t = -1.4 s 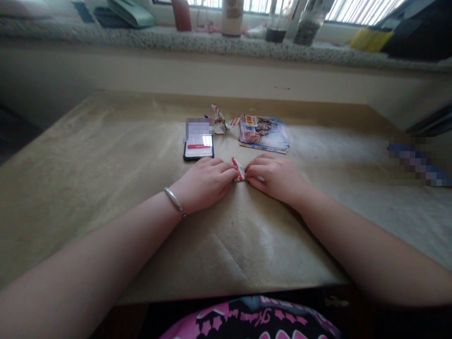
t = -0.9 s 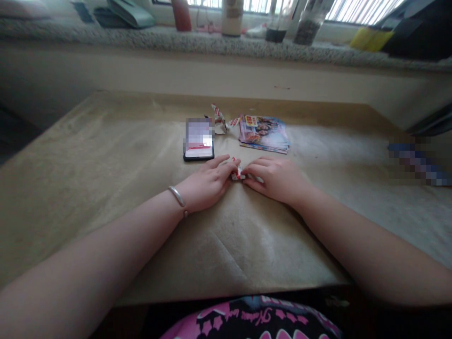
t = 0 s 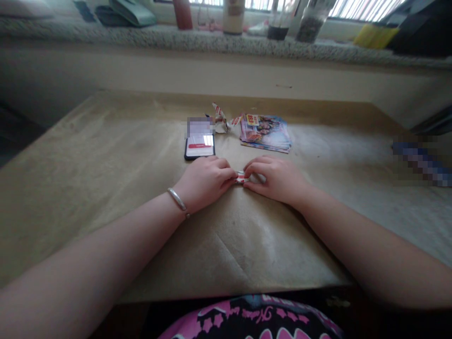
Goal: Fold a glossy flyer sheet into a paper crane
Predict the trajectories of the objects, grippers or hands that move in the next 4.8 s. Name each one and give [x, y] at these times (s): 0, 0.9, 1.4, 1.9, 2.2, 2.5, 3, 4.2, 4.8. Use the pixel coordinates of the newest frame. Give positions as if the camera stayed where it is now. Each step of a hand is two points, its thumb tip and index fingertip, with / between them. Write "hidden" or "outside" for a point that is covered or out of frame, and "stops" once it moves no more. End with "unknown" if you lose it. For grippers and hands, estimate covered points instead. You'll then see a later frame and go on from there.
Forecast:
right hand: [245, 183]/[246, 179] [246, 174]/[246, 177] [246, 174]/[244, 175] [247, 178]/[247, 176] [248, 181]/[248, 179] [247, 180]/[248, 180] [244, 181]/[249, 181] [248, 180]/[254, 185] [246, 177]/[249, 180]

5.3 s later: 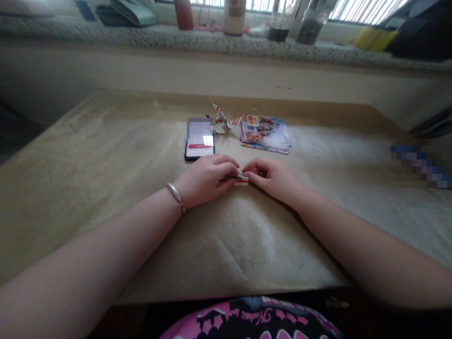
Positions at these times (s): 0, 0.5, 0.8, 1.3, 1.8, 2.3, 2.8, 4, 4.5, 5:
right hand: [245, 176]/[244, 176] [249, 176]/[245, 178] [252, 185]/[242, 181] [252, 178]/[247, 181] [245, 182]/[244, 181] [253, 177]/[255, 181] [252, 179]/[252, 179] [250, 183]/[251, 182] [252, 178]/[251, 179] [250, 178]/[247, 179]

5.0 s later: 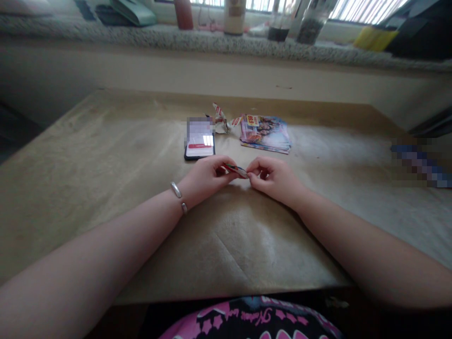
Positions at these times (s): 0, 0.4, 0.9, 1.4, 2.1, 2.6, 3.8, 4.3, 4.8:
left hand: [240, 176]/[237, 175] [239, 175]/[239, 175] [243, 177]/[244, 175] [241, 176]/[241, 178] [241, 173]/[238, 176] [243, 167]/[235, 169] [241, 177]/[242, 163] [239, 179]/[243, 154] [241, 181]/[245, 157]

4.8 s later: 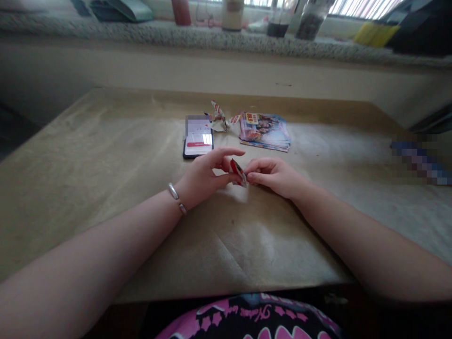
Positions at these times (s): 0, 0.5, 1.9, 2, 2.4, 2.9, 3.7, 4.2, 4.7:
left hand: [240, 179]/[243, 155] [240, 177]/[243, 161] [245, 173]/[242, 177] [244, 172]/[242, 175] [244, 166]/[239, 170] [243, 166]/[239, 169] [242, 167]/[239, 168] [240, 164]/[238, 167] [238, 164]/[235, 169]
right hand: [244, 179]/[243, 178] [246, 177]/[246, 177] [245, 180]/[252, 182] [246, 179]/[252, 181] [246, 173]/[246, 174] [241, 172]/[249, 177] [243, 171]/[254, 177] [241, 171]/[246, 171] [240, 172]/[246, 174]

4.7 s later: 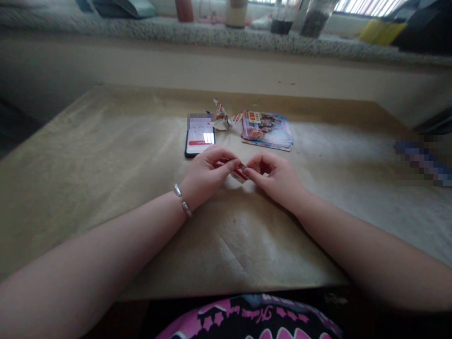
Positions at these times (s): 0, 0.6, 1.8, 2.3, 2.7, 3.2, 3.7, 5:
folded red and white flyer sheet: [240, 172] [239, 165] [239, 163] [241, 165] [241, 163] [241, 166] [242, 166] [241, 183]
left hand: [242, 163]/[238, 168] [252, 177]/[246, 169] [250, 178]/[242, 176] [249, 181]/[248, 175] [247, 177]/[245, 177] [248, 172]/[239, 173] [252, 174]/[243, 172] [251, 190]/[243, 189]

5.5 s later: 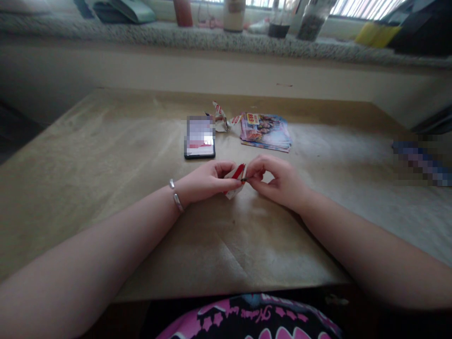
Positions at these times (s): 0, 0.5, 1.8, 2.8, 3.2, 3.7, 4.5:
folded red and white flyer sheet: [237, 180] [237, 177] [235, 172] [234, 171] [234, 171] [234, 171] [238, 166]
left hand: [246, 186]/[238, 185] [246, 178]/[235, 182] [244, 172]/[237, 175] [245, 170]/[236, 172] [245, 171]/[237, 174] [246, 168]/[237, 171] [249, 170]/[242, 166]
right hand: [248, 181]/[248, 181] [248, 172]/[246, 175] [247, 172]/[248, 174] [246, 173]/[248, 175] [242, 174]/[245, 175] [247, 174]/[247, 175] [237, 174]/[248, 177]

